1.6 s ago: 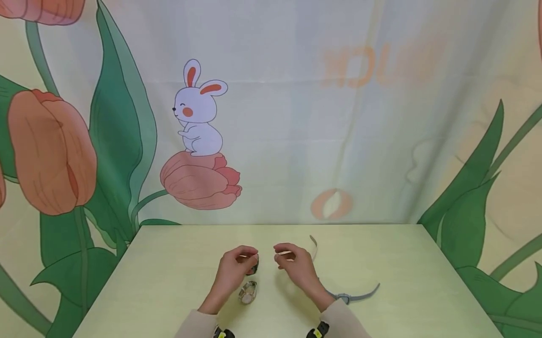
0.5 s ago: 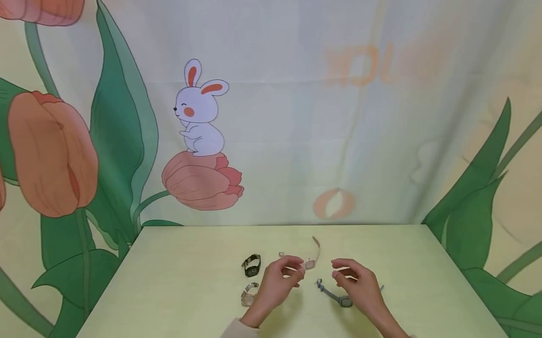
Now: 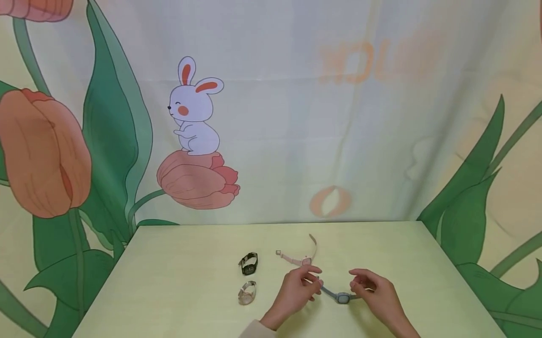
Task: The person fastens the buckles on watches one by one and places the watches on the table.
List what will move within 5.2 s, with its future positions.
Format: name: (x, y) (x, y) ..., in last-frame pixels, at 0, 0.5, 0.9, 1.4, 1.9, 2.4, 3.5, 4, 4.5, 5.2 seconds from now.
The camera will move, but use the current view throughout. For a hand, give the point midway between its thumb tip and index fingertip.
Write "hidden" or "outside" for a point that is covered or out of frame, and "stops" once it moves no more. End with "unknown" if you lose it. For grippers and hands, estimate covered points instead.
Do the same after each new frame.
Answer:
blue-gray watch: (342, 299) (342, 299) (343, 299) (341, 300) (341, 290) (330, 281) (306, 266) (307, 268) (299, 270) (294, 274)
left hand: (311, 265) (319, 273) (322, 277) (318, 281) (317, 274) (307, 256) (278, 240) (270, 235) stops
right hand: (335, 266) (340, 280) (341, 283) (343, 283) (339, 270) (330, 258) (317, 236) (309, 238) (301, 236) (293, 240)

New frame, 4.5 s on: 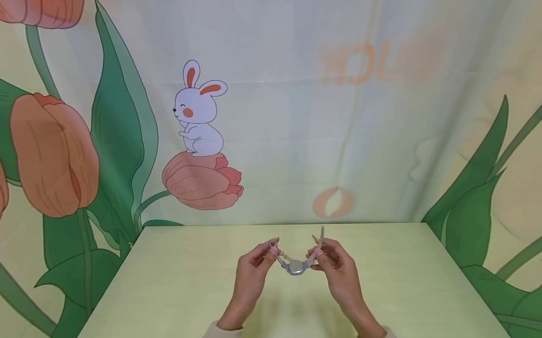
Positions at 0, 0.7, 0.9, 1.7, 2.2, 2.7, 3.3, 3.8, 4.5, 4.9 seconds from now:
blue-gray watch: (296, 269) (293, 272) (295, 271) (292, 272) stops
left hand: (272, 236) (273, 240) (273, 240) (277, 243) (279, 245) (279, 245) (276, 243) (279, 247) (277, 245) (282, 250)
right hand: (304, 237) (296, 241) (294, 243) (289, 249) (287, 250) (285, 252) (283, 257) stops

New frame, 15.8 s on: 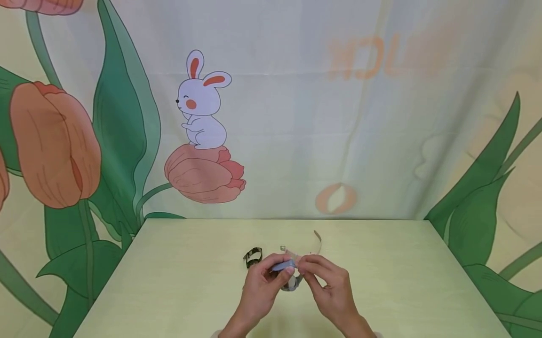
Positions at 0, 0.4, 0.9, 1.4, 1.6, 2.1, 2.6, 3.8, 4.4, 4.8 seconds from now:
right hand: (290, 256) (296, 250) (301, 247) (297, 249) (293, 254) (288, 258) (285, 261) (289, 254) stops

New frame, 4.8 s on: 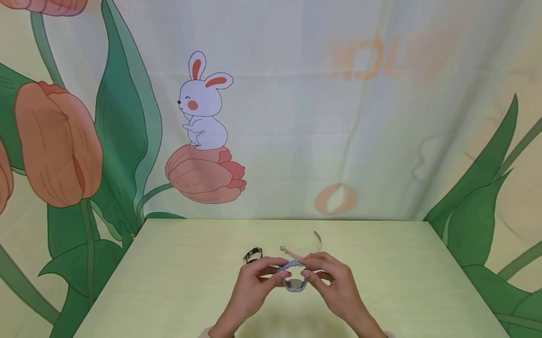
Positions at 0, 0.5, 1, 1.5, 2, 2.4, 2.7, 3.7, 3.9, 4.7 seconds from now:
blue-gray watch: (295, 277) (304, 270) (316, 271) (322, 277) (323, 285) (323, 288) stops
pink watch: (301, 257) (301, 257) (301, 257) (301, 257) (301, 257) (301, 257) (301, 257) (301, 257) (301, 257) (318, 266)
left hand: (281, 256) (288, 252) (298, 254) (304, 259) (306, 269) (304, 269) (299, 265) (290, 244) (290, 245) (291, 249)
right hand: (293, 257) (301, 251) (311, 253) (317, 260) (317, 265) (318, 267) (319, 263) (312, 242) (311, 242) (306, 246)

